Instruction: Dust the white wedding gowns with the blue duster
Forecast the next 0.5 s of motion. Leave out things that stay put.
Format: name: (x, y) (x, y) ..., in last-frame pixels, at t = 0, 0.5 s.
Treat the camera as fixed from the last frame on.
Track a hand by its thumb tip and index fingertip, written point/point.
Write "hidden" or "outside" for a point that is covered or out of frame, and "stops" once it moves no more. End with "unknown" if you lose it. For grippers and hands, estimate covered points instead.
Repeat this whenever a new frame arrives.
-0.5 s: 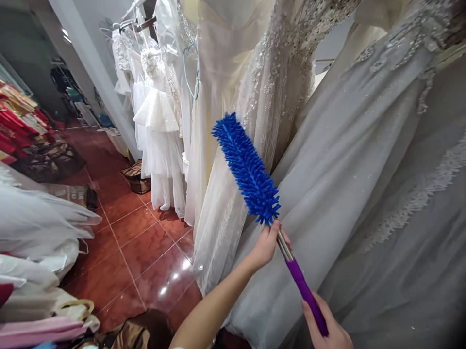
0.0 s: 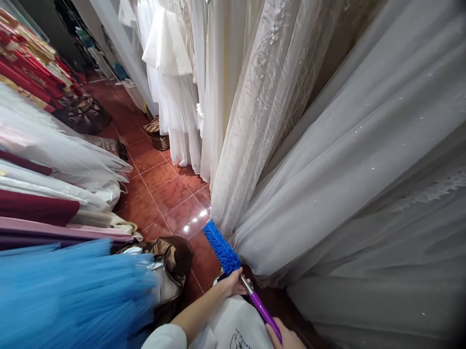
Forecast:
blue duster with purple handle: (234, 268) (265, 193)
left hand: (242, 266)/(247, 274) (274, 202)/(275, 209)

